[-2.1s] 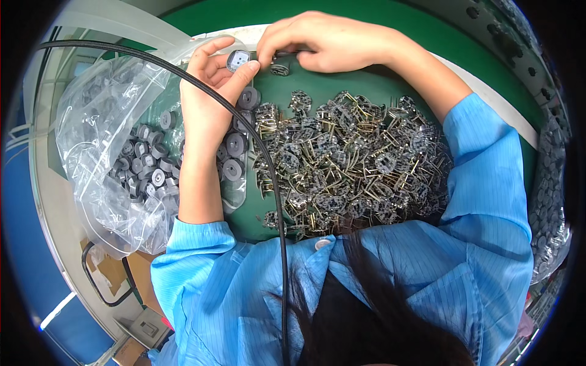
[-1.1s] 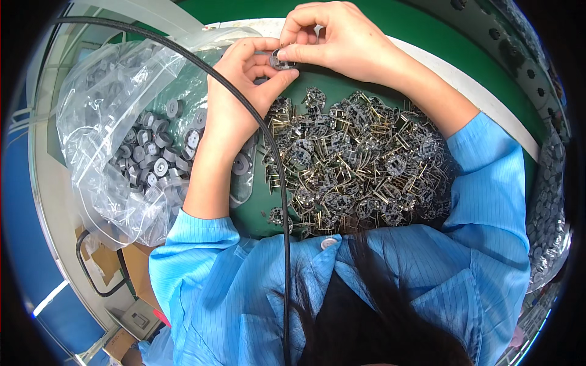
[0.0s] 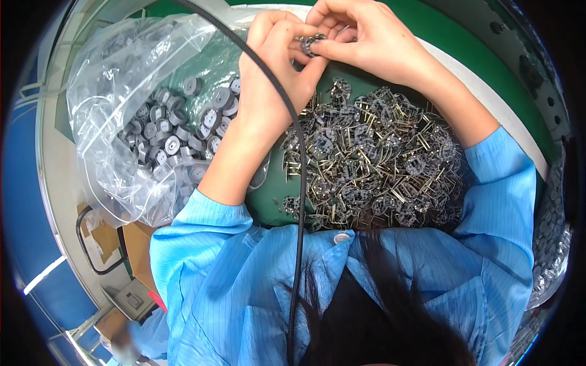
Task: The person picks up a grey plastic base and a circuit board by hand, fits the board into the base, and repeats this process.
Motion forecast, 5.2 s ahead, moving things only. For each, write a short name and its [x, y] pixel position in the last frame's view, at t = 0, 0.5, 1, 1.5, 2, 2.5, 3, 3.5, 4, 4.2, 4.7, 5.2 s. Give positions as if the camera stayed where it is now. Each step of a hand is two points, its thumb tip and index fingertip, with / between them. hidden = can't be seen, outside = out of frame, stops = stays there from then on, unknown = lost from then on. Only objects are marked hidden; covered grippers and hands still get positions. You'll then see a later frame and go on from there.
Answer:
small circuit board with pins: [304, 38] [304, 38] [304, 38] [327, 31] [324, 29] [346, 42] [335, 49] [326, 40] [329, 43] [325, 40] [322, 34] hidden
grey plastic base: hidden hidden hidden hidden [282, 53] [297, 18] [326, 54] [322, 43] [326, 46] [323, 42] [321, 29] hidden
grey plastic base: hidden hidden hidden hidden [264, 69] [282, 40] [302, 54] [296, 48] [298, 50] [297, 48] [295, 34] [285, 25]
left hand: [320, 53]/[313, 30] [241, 115]/[247, 72] [276, 74]/[258, 49] [263, 104]/[253, 85] [283, 74]/[278, 46] [266, 17]/[287, 19] [306, 24]/[319, 41] [294, 19]/[311, 34] [294, 20]/[315, 36] [294, 19]/[313, 35] [285, 15]/[301, 21] [279, 18]/[278, 16]
right hand: [311, 45]/[317, 30] outside [318, 29]/[314, 14] [331, 28]/[342, 23] [322, 37]/[322, 23] [354, 30]/[358, 24] [331, 37]/[330, 28] [327, 40]/[325, 27] [327, 37]/[325, 32] [325, 41]/[329, 27] [324, 39]/[319, 21] outside

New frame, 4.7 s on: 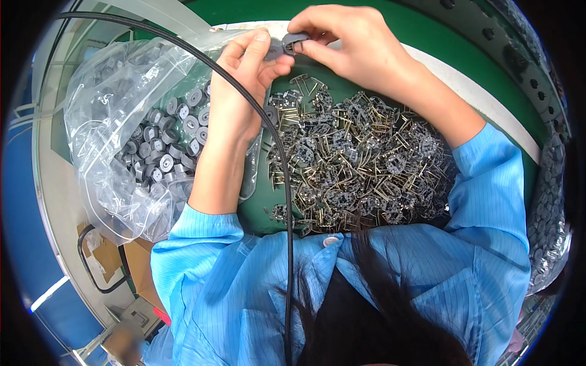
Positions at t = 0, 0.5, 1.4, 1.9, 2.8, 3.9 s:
grey plastic base: [272, 48] [262, 40] [278, 54] [293, 60] [299, 62] [294, 63]
small circuit board with pins: hidden hidden [331, 47] [294, 58] stops
left hand: [261, 32]/[277, 35] [255, 34]/[256, 31] [296, 58]/[281, 35] [308, 74]/[291, 49] [309, 73]/[296, 46] [311, 71]/[302, 44]
right hand: [298, 50]/[293, 34] outside [333, 42]/[326, 31] [293, 59]/[299, 51] [292, 57]/[301, 47] [299, 60]/[299, 40]

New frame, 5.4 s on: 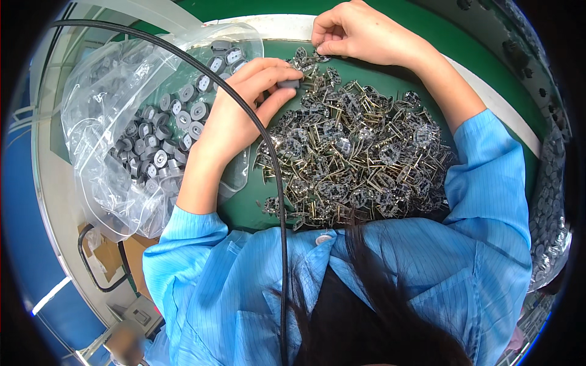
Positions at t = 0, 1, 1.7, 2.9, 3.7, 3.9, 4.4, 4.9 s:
grey plastic base: [288, 83] [286, 49] [287, 47] hidden hidden hidden hidden hidden
small circuit board with pins: [320, 56] [289, 38] [290, 46] hidden hidden hidden hidden hidden
grey plastic base: [221, 46] [221, 46] [221, 46] [243, 38] [280, 46] [285, 50] [286, 50] hidden
left hand: [290, 91]/[297, 75] [294, 61]/[281, 36] [303, 60]/[291, 34] [247, 41]/[245, 28] [295, 57]/[277, 30] [302, 61]/[284, 36] [308, 59]/[282, 36] [227, 97]/[243, 54]
right hand: [322, 51]/[322, 44] [290, 31]/[295, 27] [287, 47]/[292, 35] [318, 44]/[315, 41] [281, 44]/[283, 39] [281, 43]/[286, 32] [286, 52]/[294, 41] outside

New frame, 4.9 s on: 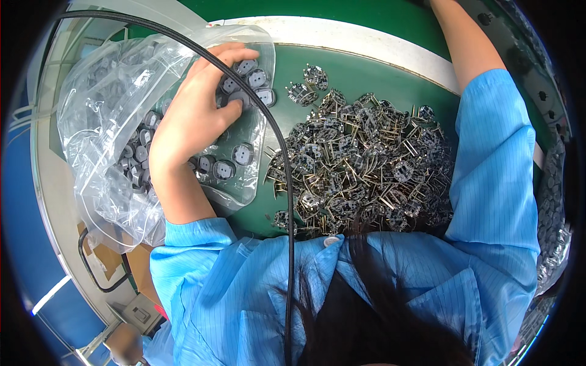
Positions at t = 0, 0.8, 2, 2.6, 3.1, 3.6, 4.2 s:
grey plastic base: [247, 66] [288, 51] [312, 23] hidden hidden hidden hidden
small circuit board with pins: [315, 76] [328, 64] [311, 27] hidden hidden hidden hidden
grey plastic base: [231, 83] [264, 62] [283, 63] [249, 54] [288, 60] [291, 56] [291, 43]
small circuit board with pins: [299, 93] [299, 93] [299, 93] [299, 93] [290, 57] [293, 54] [293, 41]
left hand: [235, 101]/[254, 56] [288, 70]/[284, 40] [301, 70]/[292, 47] [266, 58]/[248, 31] [296, 73]/[279, 16] [295, 72]/[276, 11] [288, 61]/[277, 8]
right hand: outside [327, 56]/[325, 53] [316, 25]/[314, 12] [317, 5]/[316, 1] [291, 40]/[294, 36] [291, 53]/[299, 43] [296, 28]/[298, 16]

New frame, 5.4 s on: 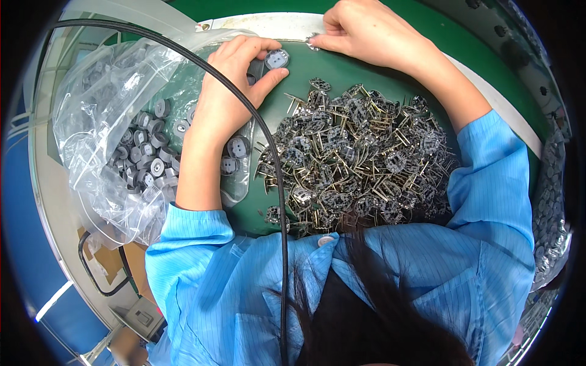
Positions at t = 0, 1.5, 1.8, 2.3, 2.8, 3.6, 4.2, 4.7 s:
grey plastic base: [277, 59] [289, 60] [289, 57] hidden hidden hidden hidden hidden
small circuit board with pins: [313, 43] [292, 58] [293, 53] hidden hidden hidden hidden hidden
grey plastic base: hidden hidden hidden [233, 66] [243, 54] [255, 41] [247, 48] [249, 60]
grey plastic base: hidden hidden hidden [213, 62] [220, 64] [251, 63] [241, 72] [239, 75]
grey plastic base: hidden hidden hidden hidden hidden outside outside [277, 48]
small circuit board with pins: hidden hidden hidden [324, 87] [323, 83] [327, 57] stops
left hand: [280, 73]/[275, 47] [292, 74]/[283, 49] [291, 67]/[282, 44] [226, 89]/[224, 43] [232, 67]/[235, 46] [254, 45]/[262, 39] [246, 38]/[257, 32] [279, 70]/[272, 46]
right hand: [319, 44]/[338, 39] [288, 60]/[298, 49] [286, 57]/[293, 42] outside [333, 80]/[311, 74] outside outside [275, 58]/[275, 47]

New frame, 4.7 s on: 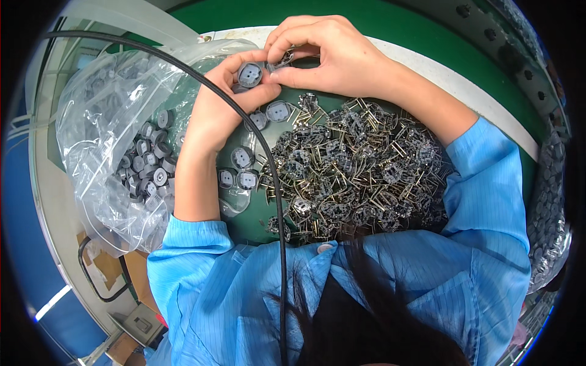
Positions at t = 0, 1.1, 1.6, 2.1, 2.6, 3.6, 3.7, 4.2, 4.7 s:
grey plastic base: [250, 74] [263, 56] [245, 79] [254, 73] [258, 69] [266, 50] [269, 53] [288, 65] hidden
grey plastic base: [241, 89] hidden hidden hidden [247, 83] [244, 63] [243, 62] [260, 68] [254, 62]
grey plastic base: [277, 63] [288, 44] [267, 66] [279, 64] [282, 60] hidden hidden hidden hidden
small circuit board with pins: [286, 58] [287, 29] [314, 47] [281, 60] [283, 57] hidden hidden hidden hidden
small circuit board with pins: [325, 71] [325, 71] [325, 71] [325, 71] [325, 71] [326, 81] [328, 81] [287, 63] hidden
left hand: [280, 84]/[272, 60] [296, 59]/[273, 38] [277, 77]/[257, 59] [293, 78]/[274, 54] [296, 73]/[276, 46] [255, 58]/[260, 42] [257, 58]/[262, 42] [272, 62]/[279, 54] [267, 59]/[266, 48]
right hand: [276, 72]/[276, 61] [311, 36]/[299, 30] [308, 35]/[314, 30] [282, 59]/[286, 56] [280, 62]/[286, 54] [319, 68]/[319, 52] [329, 82]/[327, 66] [283, 62]/[293, 54] outside

